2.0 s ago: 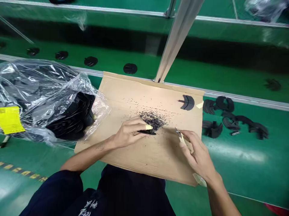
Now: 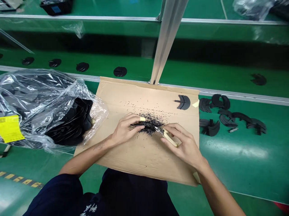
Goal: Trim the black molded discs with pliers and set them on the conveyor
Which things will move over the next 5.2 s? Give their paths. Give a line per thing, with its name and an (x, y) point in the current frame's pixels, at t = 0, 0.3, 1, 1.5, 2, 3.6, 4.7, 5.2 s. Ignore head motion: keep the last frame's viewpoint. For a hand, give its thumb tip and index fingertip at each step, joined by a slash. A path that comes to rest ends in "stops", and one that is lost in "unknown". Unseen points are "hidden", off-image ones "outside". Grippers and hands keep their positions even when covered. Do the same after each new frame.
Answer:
yellow-handled cutting pliers: (166, 135) (157, 144) (164, 140) (161, 137) (162, 133) (182, 137) stops
black assembled molded disc: (140, 125) (146, 131) (149, 136) (148, 134) (149, 131) (149, 77) (132, 71) (132, 71)
left hand: (145, 126)/(146, 120) (146, 132)/(147, 126) (146, 135)/(151, 131) (146, 134)/(151, 131) (144, 135)/(154, 127) (147, 77)/(149, 75) (69, 136)/(78, 132) (86, 104)/(89, 105)
right hand: (162, 137)/(160, 128) (153, 145)/(151, 136) (161, 140)/(158, 129) (161, 138)/(156, 129) (160, 133)/(159, 126) (197, 158)/(199, 146) unknown

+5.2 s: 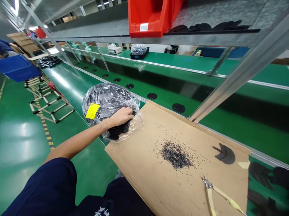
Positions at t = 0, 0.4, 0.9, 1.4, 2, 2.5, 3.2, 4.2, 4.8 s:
black crescent piece with stem: (261, 174) (244, 172) (216, 169) (197, 174) (183, 172) (184, 167) (181, 168) (181, 170) (182, 172)
black oval disc: hidden hidden hidden (132, 132) (152, 131) (175, 154) (175, 161) (173, 163) (175, 166)
left hand: (131, 116)/(131, 117) (132, 111)/(129, 102) (133, 125)/(136, 115) (133, 133)/(135, 129) (154, 128)/(149, 127) (177, 155)/(178, 149) (177, 160)/(184, 154) (180, 170)/(185, 161) (180, 170)/(183, 165)

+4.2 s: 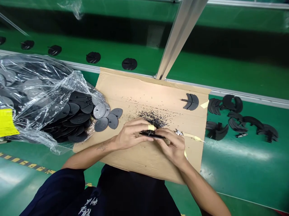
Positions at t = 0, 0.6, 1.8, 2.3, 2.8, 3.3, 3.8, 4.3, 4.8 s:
yellow-handled cutting pliers: (186, 138) (186, 138) (186, 138) (186, 138) (184, 142) (165, 143) (161, 138) (159, 140) (161, 133)
black crescent piece with stem: (156, 136) (156, 138) (147, 150) (150, 152) (145, 138) (145, 134) (143, 132) (142, 134) (147, 131)
black oval disc: (147, 133) (149, 135) (143, 148) (144, 152) (139, 135) (140, 132) (137, 131) (136, 132) (142, 131)
left hand: (153, 138)/(157, 127) (153, 139)/(156, 132) (151, 148)/(154, 143) (150, 149)/(157, 149) (147, 139)/(148, 132) (149, 139)/(149, 131) (147, 136)/(149, 130) (146, 139)/(148, 131) (149, 133)/(151, 128)
right hand: (155, 136)/(153, 133) (153, 138)/(152, 136) (155, 144)/(153, 139) (157, 148)/(157, 148) (180, 146)/(186, 132) (166, 147)/(160, 133) (164, 143)/(157, 130) (163, 145)/(156, 131) (165, 138)/(159, 126)

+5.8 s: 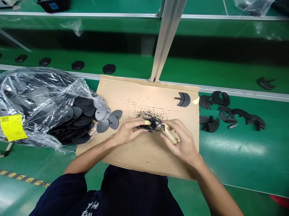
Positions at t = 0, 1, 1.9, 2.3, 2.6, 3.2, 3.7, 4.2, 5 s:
yellow-handled cutting pliers: (167, 132) (160, 130) (163, 129) (172, 131) (180, 134) (184, 139) stops
black crescent piece with stem: (147, 127) (146, 130) (146, 130) (152, 126) (151, 119) (141, 70) (133, 70) stops
black oval disc: (143, 127) (141, 128) (140, 129) (145, 126) (144, 119) (138, 71) (130, 70) stops
black crescent piece with stem: (184, 99) (184, 99) (184, 99) (184, 99) (184, 99) (184, 99) (184, 99) (183, 101) (160, 123)
left hand: (146, 128)/(151, 123) (145, 128)/(148, 126) (147, 132)/(152, 125) (150, 126)/(148, 130) (139, 102)/(148, 113) (138, 72)/(142, 68) (127, 93)/(129, 93) (119, 133)/(123, 134) (115, 120)/(116, 113)
right hand: (161, 133)/(159, 123) (159, 128)/(155, 121) (164, 128)/(158, 122) (171, 130)/(170, 122) (177, 136)/(178, 126) (169, 153)/(169, 142) (154, 129)/(156, 131) (184, 100)/(181, 100) (166, 114)/(152, 117)

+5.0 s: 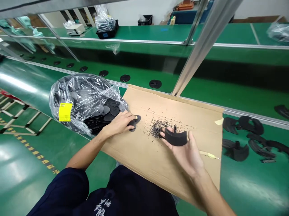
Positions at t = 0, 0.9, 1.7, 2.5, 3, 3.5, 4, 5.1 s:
yellow-handled cutting pliers: (205, 155) (205, 155) (205, 155) (205, 155) (205, 155) (205, 155) (205, 155) (197, 160)
black crescent piece with stem: (176, 137) (166, 142) (164, 140) (169, 140) (167, 141) (166, 143) (164, 144) (163, 143)
black oval disc: (135, 119) (131, 114) (159, 131) (163, 135) (160, 136) (161, 138) (157, 140) (156, 140)
left hand: (132, 125)/(135, 119) (133, 114)/(132, 113) (157, 131)/(159, 129) (165, 135)/(168, 126) (166, 140)/(169, 132) (166, 140)/(170, 132) (166, 141)/(169, 135) (166, 143)/(168, 137)
right hand: (185, 128)/(170, 129) (167, 139)/(164, 134) (163, 139)/(161, 133) (168, 135)/(166, 135) (168, 139)/(166, 136) (166, 140)/(164, 135) (167, 142)/(163, 137) (183, 157)/(185, 143)

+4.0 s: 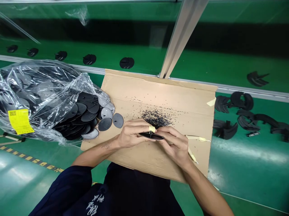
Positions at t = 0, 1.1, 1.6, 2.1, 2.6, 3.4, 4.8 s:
yellow-handled cutting pliers: (191, 145) (190, 148) (189, 143) (169, 140) (167, 138) (175, 137) (172, 142)
black crescent piece with stem: (155, 136) (154, 136) (151, 135) (150, 134) (149, 133) (152, 127) (159, 139)
black oval disc: (146, 134) (145, 135) (142, 133) (142, 131) (142, 131) (146, 126) (151, 135)
left hand: (155, 137)/(159, 129) (156, 138)/(158, 131) (155, 139)/(155, 130) (154, 138)/(154, 130) (153, 138)/(154, 131) (156, 129)/(158, 122) (152, 135)/(159, 133)
right hand: (157, 136)/(152, 131) (175, 148)/(177, 134) (187, 147)/(187, 134) (164, 144)/(165, 132) (164, 141)/(164, 129) (171, 140)/(171, 130) (169, 145)/(171, 131)

